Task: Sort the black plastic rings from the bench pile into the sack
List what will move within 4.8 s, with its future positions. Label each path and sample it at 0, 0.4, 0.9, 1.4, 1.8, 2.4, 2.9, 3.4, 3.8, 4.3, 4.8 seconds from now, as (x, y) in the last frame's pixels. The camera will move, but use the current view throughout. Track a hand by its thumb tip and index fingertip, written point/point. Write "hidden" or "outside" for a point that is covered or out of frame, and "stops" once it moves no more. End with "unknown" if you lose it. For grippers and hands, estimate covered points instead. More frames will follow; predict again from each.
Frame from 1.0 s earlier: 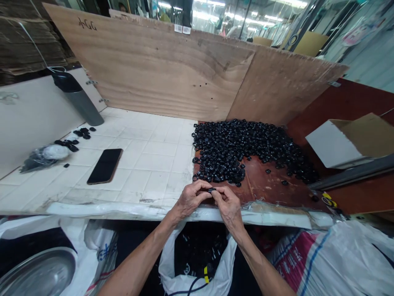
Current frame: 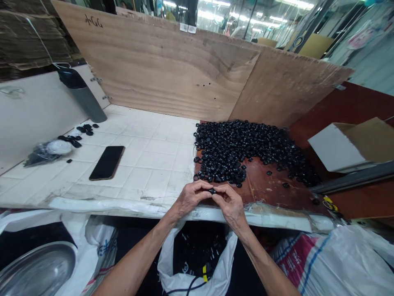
black plastic ring: (212, 191) (213, 191) (213, 193) (213, 192) (214, 196) (207, 212) hidden hidden hidden hidden hidden
black plastic ring: hidden hidden hidden hidden hidden (214, 194) (215, 194) (211, 188) (206, 187) (204, 189) (203, 189)
left hand: (213, 194)/(215, 190) (214, 196)/(215, 191) (214, 196)/(215, 192) (212, 194)/(214, 191) (214, 201)/(216, 196) (208, 217)/(210, 212) (196, 186)/(193, 178) (199, 189)/(202, 183) (203, 192)/(206, 184) (203, 193)/(207, 186) (204, 193)/(206, 188)
right hand: (214, 194)/(214, 192) (217, 192)/(217, 185) (218, 193)/(217, 199) (216, 197)/(216, 198) (217, 201)/(216, 199) (212, 209)/(211, 215) (214, 200)/(215, 194) (210, 191)/(207, 187) (211, 190)/(209, 186) (208, 190)/(206, 188) (209, 190)/(205, 188)

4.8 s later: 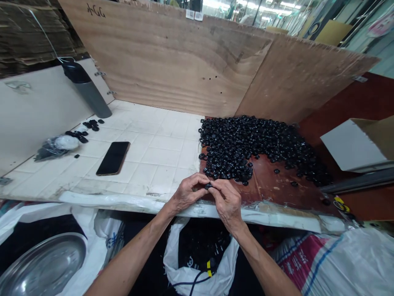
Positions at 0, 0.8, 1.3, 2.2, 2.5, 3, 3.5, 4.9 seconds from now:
black plastic ring: (208, 186) (209, 186) (210, 186) (211, 187) (209, 187) (208, 189) (207, 204) hidden
left hand: (209, 190)/(210, 185) (209, 190)/(211, 184) (209, 190)/(212, 184) (211, 190)/(212, 185) (210, 191)/(211, 186) (209, 193)/(209, 188) (199, 208)/(208, 207) (209, 183)/(209, 178)
right hand: (214, 187)/(210, 185) (215, 189)/(213, 195) (213, 190)/(214, 189) (216, 189)/(213, 184) (215, 190)/(212, 187) (213, 191)/(211, 190) (206, 199)/(206, 206) (213, 182)/(214, 178)

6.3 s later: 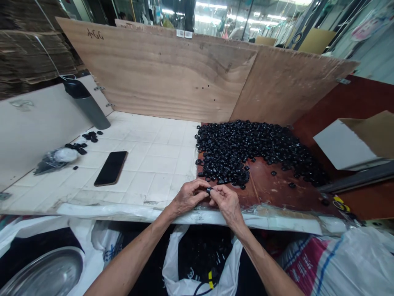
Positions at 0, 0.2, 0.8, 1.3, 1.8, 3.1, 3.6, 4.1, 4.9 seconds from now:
black plastic ring: (209, 190) (208, 188) (209, 189) (209, 189) (207, 204) hidden hidden hidden hidden
left hand: (208, 193)/(211, 189) (209, 192)/(211, 188) (207, 191)/(210, 187) (208, 193)/(211, 189) (205, 204)/(206, 203) (200, 199)/(198, 193) (202, 201)/(205, 193) (202, 205)/(205, 200) (206, 201)/(205, 194)
right hand: (211, 190)/(211, 192) (212, 191)/(210, 190) (211, 194)/(212, 196) (212, 194)/(211, 191) (215, 198)/(216, 198) (219, 200)/(220, 194) (213, 203)/(209, 199) (212, 209)/(211, 207) (211, 201)/(211, 195)

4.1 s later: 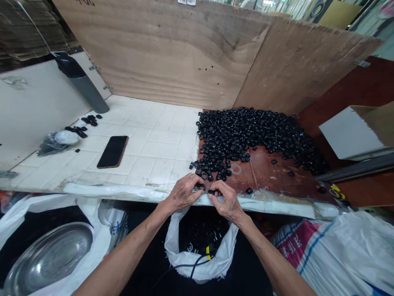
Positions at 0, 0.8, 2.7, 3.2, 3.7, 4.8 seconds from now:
black plastic ring: (212, 192) (208, 182) hidden hidden (205, 179) hidden
right hand: (211, 194)/(210, 192) (211, 186)/(210, 181) unknown

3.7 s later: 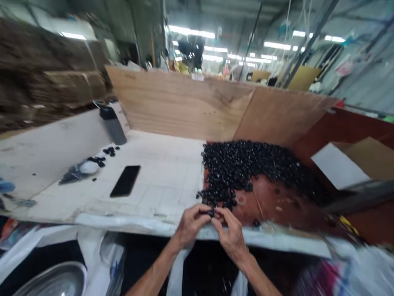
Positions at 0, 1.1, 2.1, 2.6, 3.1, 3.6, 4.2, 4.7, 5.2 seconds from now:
black plastic ring: hidden hidden (214, 214) (214, 219) (213, 217) (215, 216) (216, 215) (215, 217) (215, 236)
left hand: (210, 215)/(211, 213) (205, 242)/(205, 238) (211, 218)/(212, 209) (207, 216)/(207, 209) (210, 222)/(212, 217) (214, 223)/(215, 217) (214, 223)/(216, 217) (213, 222)/(214, 218) (207, 240)/(218, 236)
right hand: (215, 221)/(212, 220) (252, 240)/(248, 230) (217, 221)/(217, 213) (216, 222)/(216, 216) (218, 220)/(213, 217) (219, 218)/(217, 222) (220, 220)/(217, 223) (217, 224)/(217, 222) (215, 231)/(218, 243)

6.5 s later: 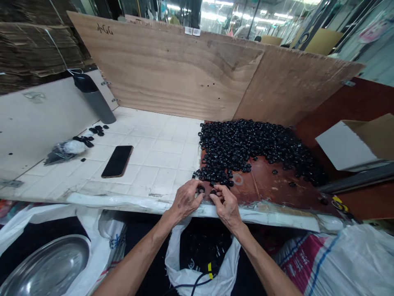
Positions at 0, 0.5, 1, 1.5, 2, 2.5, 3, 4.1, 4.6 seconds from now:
left hand: (201, 192)/(204, 186) (207, 196)/(207, 189) (205, 198)/(208, 190) (206, 199)/(207, 191) (207, 197)/(210, 193) (207, 198)/(209, 193) (207, 197)/(209, 193) (202, 191)/(201, 185) (205, 195)/(205, 189)
right hand: (214, 194)/(212, 189) (214, 195)/(215, 189) (212, 197)/(213, 194) (213, 197)/(212, 191) (210, 195)/(212, 202) (213, 194)/(210, 195) (213, 196)/(211, 199) (212, 195)/(210, 190) (209, 193)/(210, 188)

